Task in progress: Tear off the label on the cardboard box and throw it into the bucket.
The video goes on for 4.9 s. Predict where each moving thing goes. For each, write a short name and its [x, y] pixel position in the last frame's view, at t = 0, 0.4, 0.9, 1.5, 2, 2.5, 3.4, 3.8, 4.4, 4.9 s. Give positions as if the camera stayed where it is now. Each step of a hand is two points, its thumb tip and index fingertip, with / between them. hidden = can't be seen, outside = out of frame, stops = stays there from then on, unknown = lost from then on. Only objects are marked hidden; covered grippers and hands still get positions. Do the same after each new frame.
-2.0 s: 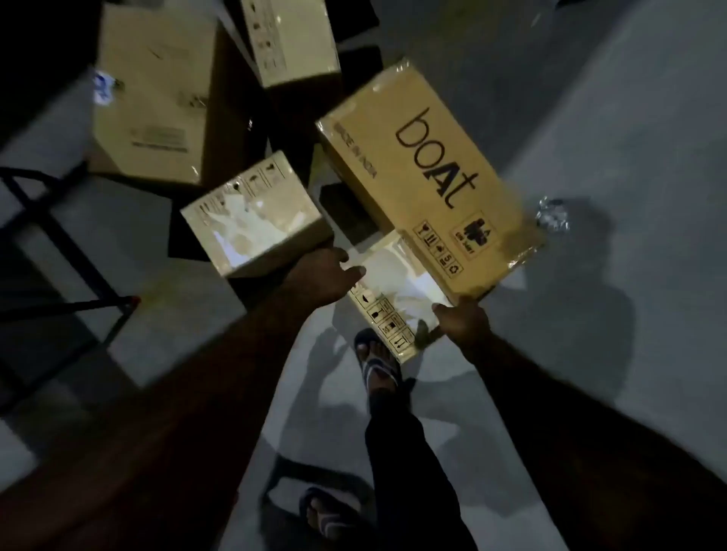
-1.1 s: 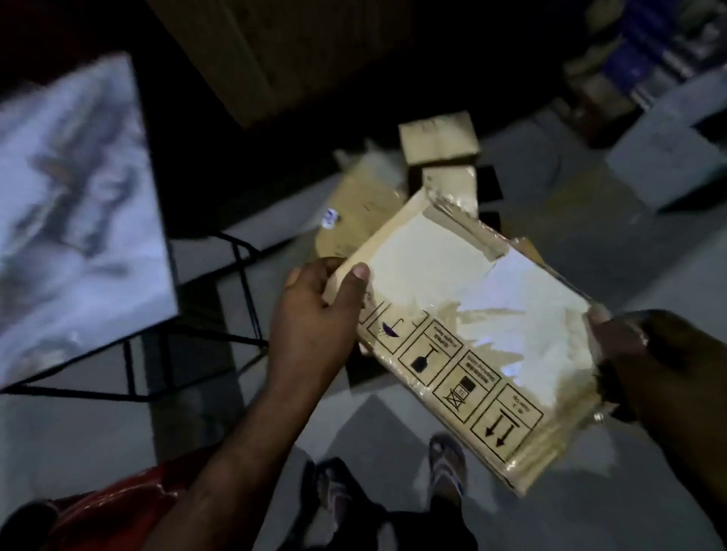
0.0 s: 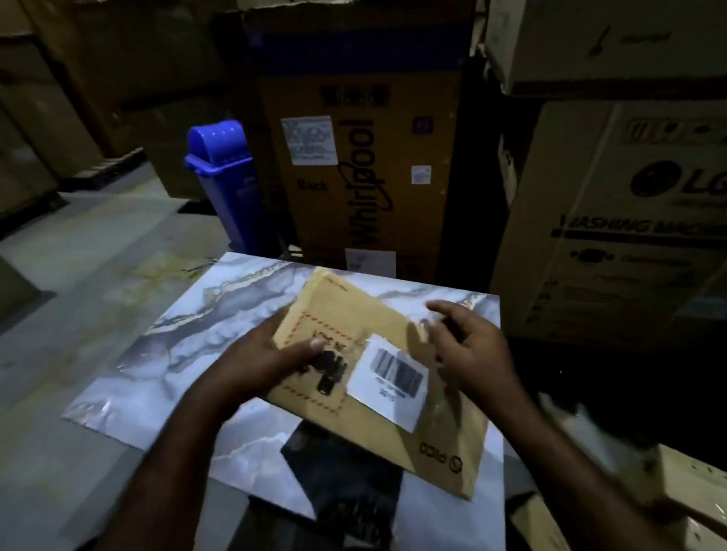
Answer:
small PICO cardboard box: [381, 381] [349, 356] [340, 355] [338, 348] [343, 348] [350, 355] [350, 354] [343, 355] [314, 374] [305, 374]
white barcode label 50/15: [389, 382] [337, 346] [342, 348] [342, 348] [339, 345] [339, 347] [335, 346] [338, 345] [335, 351] [332, 348]
left hand: [329, 340]/[316, 322] [293, 329]/[283, 343] [313, 323]/[304, 308] [308, 319]/[310, 319] [310, 314]/[310, 303] [309, 326]/[310, 307] [310, 324]/[311, 312] [306, 324]/[308, 310] [308, 335]/[298, 334] [295, 334]/[301, 336]
right hand: [429, 323]/[424, 306] [429, 340]/[423, 340] [363, 318]/[377, 304] [362, 333]/[367, 325] [359, 328]/[362, 324] [362, 330]/[363, 324] [362, 331]/[363, 322] [361, 331]/[363, 319] [360, 339]/[353, 338] [358, 341]/[349, 328]

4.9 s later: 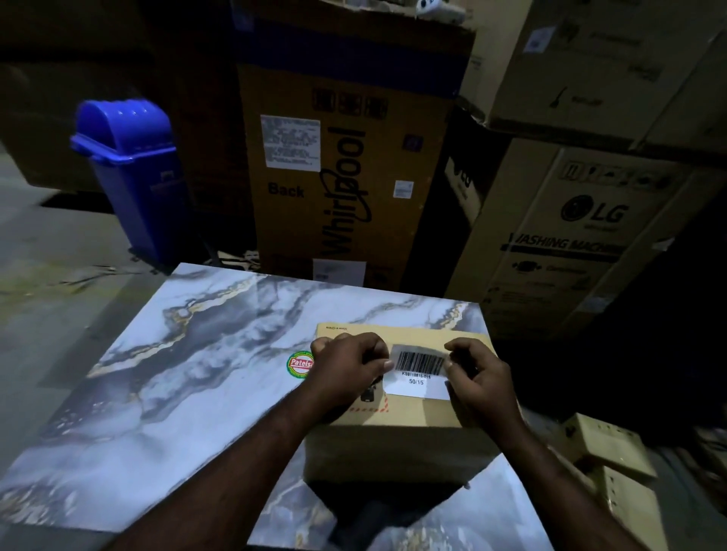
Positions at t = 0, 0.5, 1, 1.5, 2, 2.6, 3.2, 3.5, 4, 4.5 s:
small PICO cardboard box: [403, 403] [404, 403] [402, 403] [407, 399] [408, 401] [414, 392] [411, 391] [413, 392] [411, 390] [417, 383]
white barcode label 50/15: [418, 371] [444, 365] [389, 284] [381, 276] [381, 280] [377, 276] [384, 281] [383, 278] [379, 276] [376, 284]
left hand: [397, 361]/[387, 363] [443, 348]/[438, 349] [363, 297]/[358, 299] [357, 294]/[352, 297] [357, 296]/[351, 297] [352, 293]/[348, 296] [369, 298]/[353, 293] [376, 305]/[352, 290] [375, 313]/[349, 282] [377, 309]/[346, 279]
right hand: [448, 362]/[445, 350] [460, 369]/[461, 365] [399, 384]/[415, 355] [398, 380]/[420, 367] [405, 338]/[424, 333] [350, 384]/[389, 340] [377, 374]/[407, 335] [366, 375]/[383, 335] [405, 416]/[419, 388] [355, 397]/[356, 349]

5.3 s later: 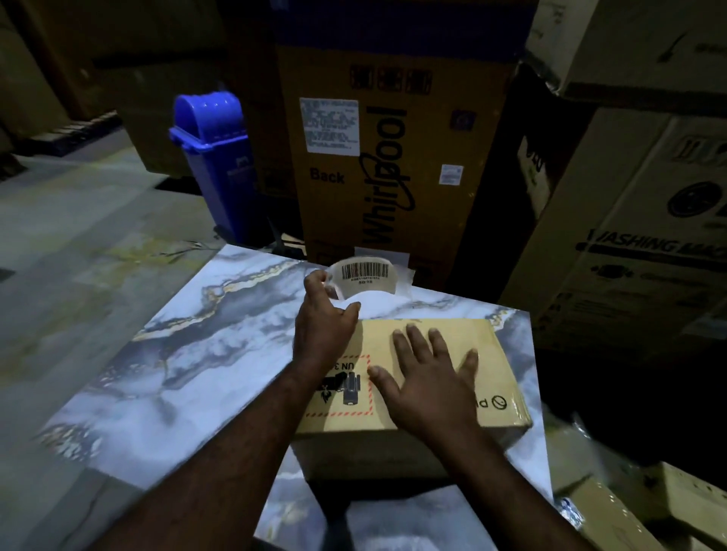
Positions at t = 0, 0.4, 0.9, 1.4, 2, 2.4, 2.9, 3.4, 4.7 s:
small PICO cardboard box: [409, 398] [402, 396] [358, 354] [319, 356] [325, 349] [325, 349] [325, 349] hidden hidden
white barcode label 50/15: [365, 275] [317, 270] [234, 260] [250, 329] [219, 371] [150, 378] outside outside outside
left hand: [359, 301]/[326, 274] [319, 310]/[279, 290] [251, 288]/[219, 281] [240, 362]/[237, 353] [186, 396]/[187, 403] [117, 404]/[119, 409] outside outside outside
right hand: [375, 362]/[398, 325] [472, 331]/[487, 339] [432, 319]/[444, 310] [390, 382]/[407, 369] [256, 347]/[254, 348] [195, 354]/[188, 355] [30, 457]/[26, 448] outside outside

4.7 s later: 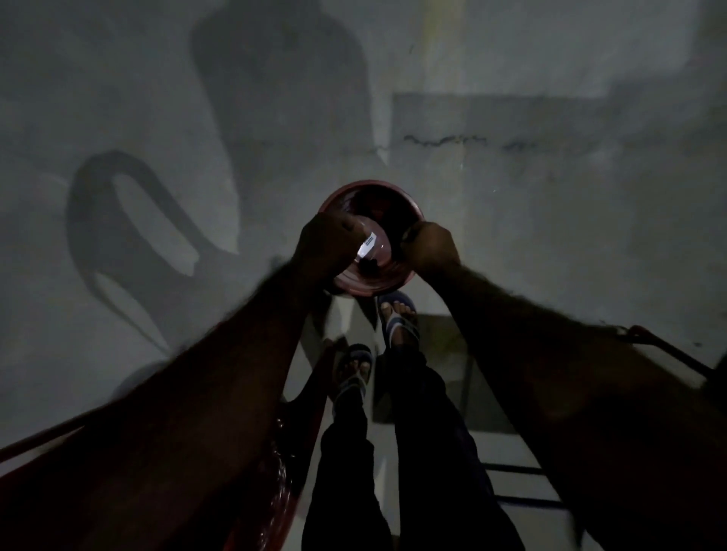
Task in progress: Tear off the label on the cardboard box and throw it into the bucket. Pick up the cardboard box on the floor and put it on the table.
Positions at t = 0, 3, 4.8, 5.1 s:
left hand: [367, 228]/[362, 239] outside unknown
right hand: [403, 247]/[406, 243] outside unknown

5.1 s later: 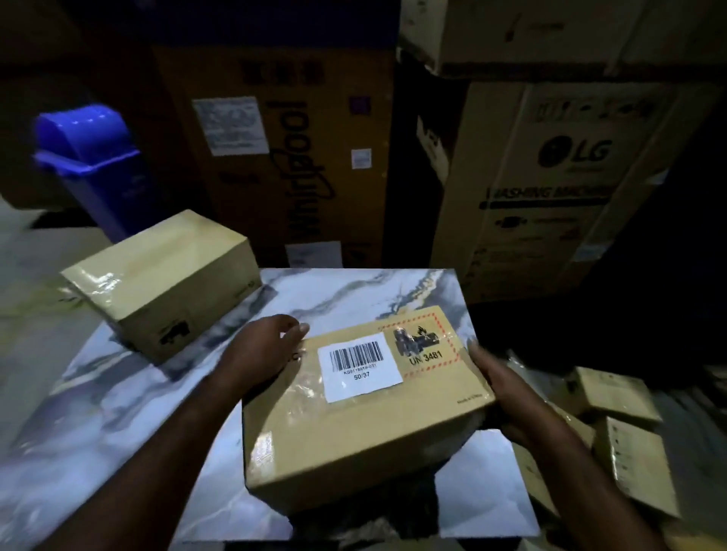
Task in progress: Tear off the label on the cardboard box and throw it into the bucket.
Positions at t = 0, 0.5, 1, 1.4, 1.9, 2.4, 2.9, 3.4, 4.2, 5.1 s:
small PICO cardboard box: [366, 403] [350, 395] [361, 390] [363, 388] [360, 396] [360, 395] [362, 395] [367, 395] [361, 398] [361, 398]
white barcode label 50/37: [359, 367] [342, 363] [323, 373] [326, 365] [331, 366] [332, 362] [337, 357] stops
left hand: [305, 325]/[304, 330] [264, 321]/[267, 320] [280, 351]/[283, 344] [288, 349]/[285, 354] [286, 343]/[280, 347] [281, 355]/[279, 368] [294, 355]/[302, 356] [322, 351]/[297, 320] [323, 349]/[317, 338] [339, 332]/[337, 327]
right hand: [467, 338]/[440, 359] [421, 324]/[429, 307] [334, 410]/[327, 350] [337, 365]/[330, 345] [299, 350]/[285, 341] [298, 343]/[302, 345] [327, 331]/[303, 330] [332, 343]/[331, 332] [360, 332]/[341, 331] [377, 321]/[365, 315]

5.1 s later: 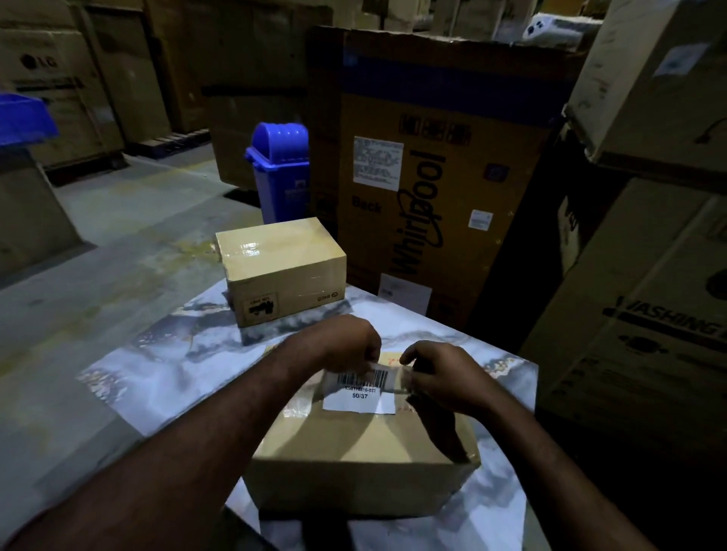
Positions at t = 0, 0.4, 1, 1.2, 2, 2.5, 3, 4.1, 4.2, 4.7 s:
small PICO cardboard box: [361, 434] [361, 434] [361, 434] [361, 434] [366, 407] [364, 412] [374, 422] [387, 420] [387, 421] [370, 425]
white barcode label 50/37: [360, 389] [359, 385] [351, 351] [306, 273] [314, 304] [314, 305] [306, 301] [313, 306] [310, 305] [252, 333]
left hand: [370, 367]/[371, 361] [368, 371]/[368, 360] [343, 344]/[353, 339] [300, 274]/[303, 269] [307, 298]/[301, 302] [304, 298]/[299, 298] [298, 298]/[291, 303] [303, 299]/[288, 289] [302, 297]/[286, 286] [241, 335]/[250, 338]
right hand: [408, 374]/[400, 362] [414, 377]/[411, 375] [404, 330]/[400, 331] [369, 359]/[367, 353] [292, 419]/[341, 380] [305, 392]/[354, 346] [343, 460]/[352, 407] [305, 432]/[338, 362] [300, 435]/[312, 379] [422, 366]/[450, 341]

